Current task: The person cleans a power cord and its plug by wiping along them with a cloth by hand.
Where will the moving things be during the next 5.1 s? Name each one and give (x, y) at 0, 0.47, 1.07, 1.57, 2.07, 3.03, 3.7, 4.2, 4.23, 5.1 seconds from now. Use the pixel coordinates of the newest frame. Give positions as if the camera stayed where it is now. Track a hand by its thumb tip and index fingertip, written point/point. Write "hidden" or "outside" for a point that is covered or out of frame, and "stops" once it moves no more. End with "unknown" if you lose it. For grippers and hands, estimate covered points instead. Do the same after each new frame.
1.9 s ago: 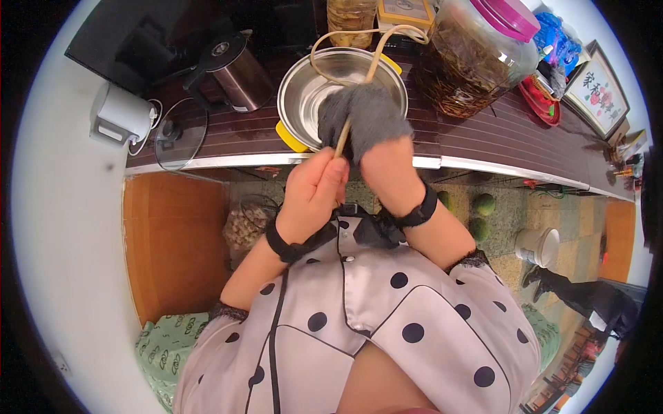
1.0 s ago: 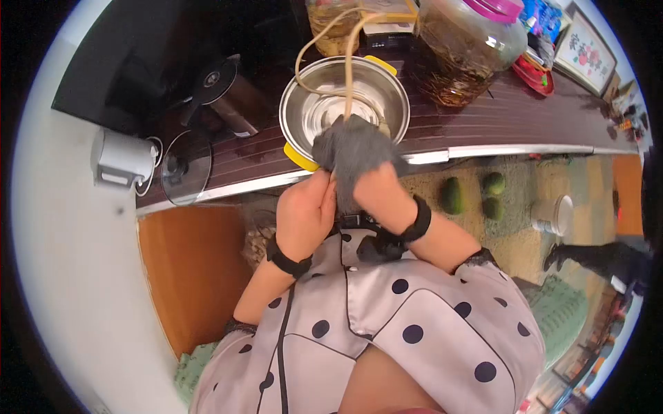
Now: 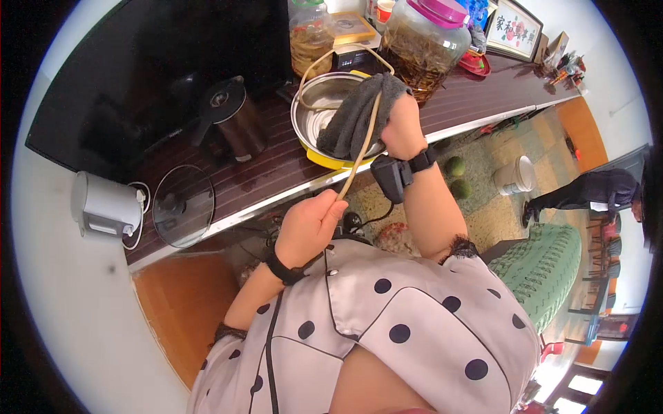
beige power cord with plug: (371, 126) (378, 131) (376, 139) (366, 134) (350, 111) (376, 146) (364, 155) (361, 152) (359, 152) (366, 126)
dark gray cloth: (359, 116) (363, 122) (368, 121) (371, 109) (342, 171) (364, 124) (370, 142) (372, 147) (369, 150) (364, 173)
left hand: (341, 204)/(333, 212) (360, 187)/(349, 195) (357, 192)/(351, 200) (344, 207)/(341, 200) (335, 192)/(339, 194) (362, 215)/(357, 207) (351, 211)/(342, 187) (349, 206)/(332, 192) stops
right hand: (378, 83)/(367, 80) (377, 100)/(364, 99) (383, 92)/(369, 91) (390, 84)/(379, 77) (334, 188)/(324, 178) (372, 126)/(362, 123) (384, 118)/(370, 114) (371, 150)/(368, 132) (368, 159)/(362, 139) (355, 189)/(343, 175)

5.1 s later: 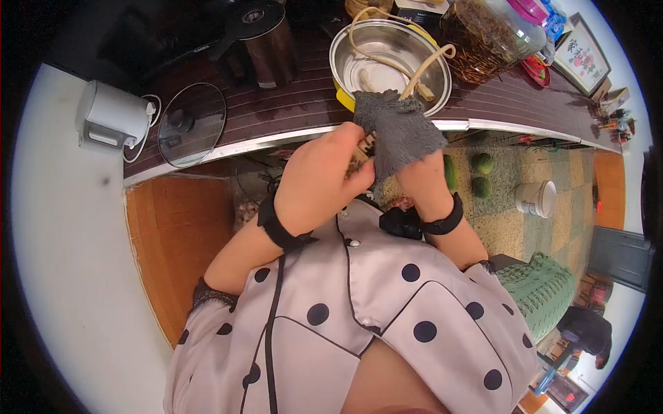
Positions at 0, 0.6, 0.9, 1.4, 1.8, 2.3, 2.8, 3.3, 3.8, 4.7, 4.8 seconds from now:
beige power cord with plug: (416, 77) (401, 94) (406, 100) (401, 100) (400, 99) (399, 104) (420, 113) (439, 134) (443, 134) (444, 125) (443, 124)
dark gray cloth: (399, 130) (410, 144) (414, 149) (411, 150) (407, 150) (406, 145) (431, 152) (438, 163) stops
left hand: (370, 164)/(355, 142) (366, 162)/(366, 156) (373, 162)/(360, 141) (370, 166)/(365, 153) (357, 163)/(366, 166) (351, 168)/(359, 177) (362, 152)/(385, 144) (398, 199)/(394, 159) (406, 195)/(405, 166) (397, 179)/(402, 153) (396, 176)/(402, 152)
right hand: (383, 146)/(373, 125) (382, 156)/(378, 131) (381, 160)/(377, 133) (379, 160)/(375, 132) (376, 165)/(370, 137) (377, 159)/(373, 132) (397, 163)/(401, 129) (410, 185)/(414, 154) (406, 187)/(411, 157) (410, 179)/(412, 153) (410, 176)/(411, 147)

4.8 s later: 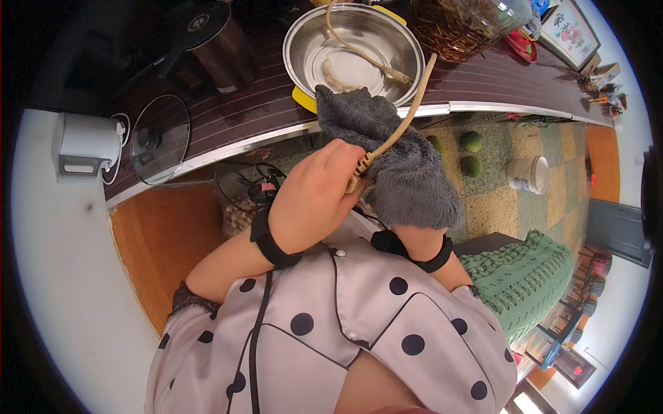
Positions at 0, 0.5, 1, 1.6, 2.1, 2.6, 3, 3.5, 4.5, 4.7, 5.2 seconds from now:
beige power cord with plug: (408, 120) (406, 120) (407, 120) (388, 118) (393, 115) (393, 102) (389, 96) (385, 116) (348, 85) (344, 89) (336, 87)
dark gray cloth: (401, 166) (399, 165) (398, 165) (395, 165) (384, 149) (387, 128) (375, 142) (376, 155) (360, 139) (356, 135) (357, 134)
left hand: (356, 186)/(359, 159) (364, 196)/(366, 166) (352, 181)/(355, 156) (355, 186)/(349, 159) (367, 201)/(357, 168) (362, 192)/(361, 183) (358, 195)/(359, 213) (333, 180)/(350, 216) (296, 141)/(338, 183) (315, 152)/(342, 194) (297, 145)/(334, 187)

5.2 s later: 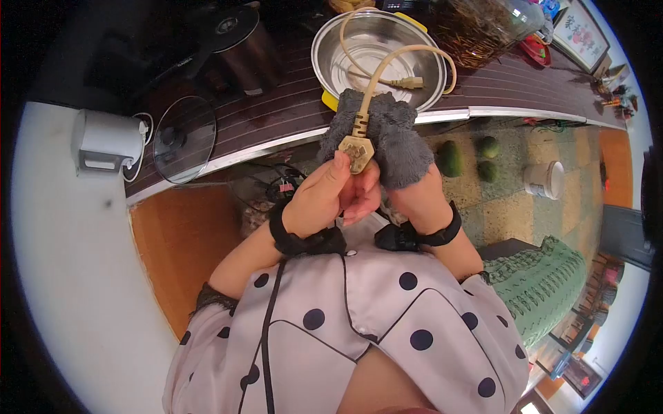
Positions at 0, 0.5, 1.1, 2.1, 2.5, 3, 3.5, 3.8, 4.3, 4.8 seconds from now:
beige power cord with plug: (370, 92) (377, 98) (405, 42) (428, 23) (420, 21) (421, 25) (434, 27) (426, 30) (431, 28) (425, 31)
dark gray cloth: (387, 137) (402, 134) (449, 110) (465, 50) (459, 56) (460, 60) (468, 58) (466, 61) (460, 58) (467, 65)
left hand: (336, 144)/(369, 185) (346, 152)/(333, 123) (396, 138)/(399, 78) (430, 58)/(417, 25) (435, 70)/(424, 34) (439, 79)/(437, 43) (454, 73)/(438, 41) (445, 83)/(441, 48) (446, 83)/(450, 47) (440, 80)/(439, 47)
right hand: (378, 161)/(370, 134) (402, 139)/(388, 114) (471, 94)/(449, 79) (465, 64)/(451, 48) (458, 61)/(448, 47) (459, 72)/(445, 51) (467, 69)/(455, 50) (464, 71)/(452, 54) (461, 64)/(450, 59) (470, 69)/(455, 57)

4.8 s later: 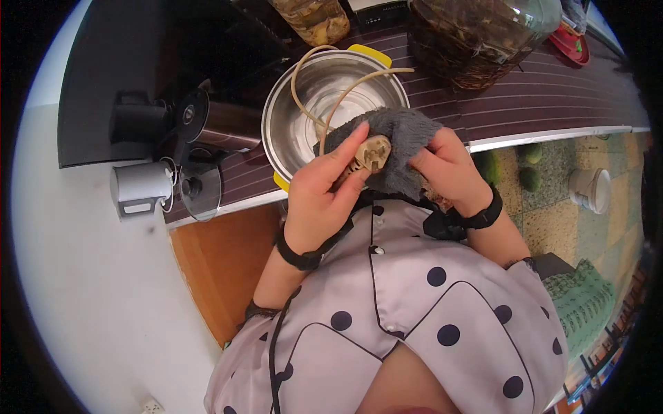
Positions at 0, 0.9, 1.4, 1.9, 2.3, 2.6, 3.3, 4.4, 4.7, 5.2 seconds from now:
beige power cord with plug: (336, 106) (317, 119) (317, 113) (320, 109) (313, 114) (312, 113) (314, 114) (321, 117) (321, 112) (330, 99)
dark gray cloth: (399, 143) (397, 145) (396, 151) (415, 152) (409, 141) (402, 133) (431, 123) (412, 136) (420, 128) (391, 119)
left hand: (358, 172)/(356, 125) (367, 188)/(375, 147) (364, 169)/(360, 119) (362, 159)/(364, 118) (358, 161)/(360, 119) (355, 155)/(357, 117) (361, 157)/(367, 119) (372, 184)/(376, 156) (367, 179)/(369, 147) (336, 138)/(318, 87)
right hand: (403, 149)/(382, 134) (420, 164)/(414, 168) (407, 130)/(395, 139) (405, 178)/(394, 158) (401, 170)/(396, 150) (396, 159)/(395, 146) (447, 133)/(430, 113) (425, 163)/(400, 152) (436, 148)/(408, 139) (386, 150)/(374, 127)

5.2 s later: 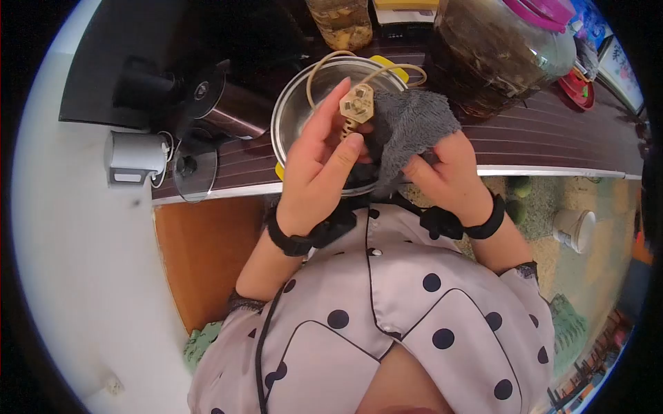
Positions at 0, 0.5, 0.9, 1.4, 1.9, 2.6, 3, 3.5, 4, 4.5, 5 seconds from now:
beige power cord with plug: (357, 99) (368, 119) (341, 118) (351, 129) (338, 128) (331, 133) (327, 132) (326, 134) (315, 119) (326, 129) (319, 121)
dark gray cloth: (410, 128) (419, 117) (410, 157) (412, 158) (397, 145) (389, 157) (388, 149) (392, 149) (377, 150) (386, 143) (392, 128)
left hand: (357, 136)/(346, 87) (343, 122)/(371, 91) (318, 142)/(324, 94) (345, 167)/(343, 113) (347, 161)/(333, 100) (334, 167)/(329, 106) (337, 163)/(321, 103) (326, 161)/(316, 103) (322, 145)/(307, 99) (336, 148)/(320, 104) (314, 137)/(305, 95)
right hand: (400, 155)/(394, 132) (418, 140)/(411, 122) (392, 186)/(380, 158) (398, 187)/(383, 164) (388, 170)/(373, 151) (385, 185)/(367, 165) (380, 165)/(364, 150) (388, 162)/(369, 146) (362, 180)/(355, 167) (360, 178)/(372, 184) (391, 149)/(384, 140)

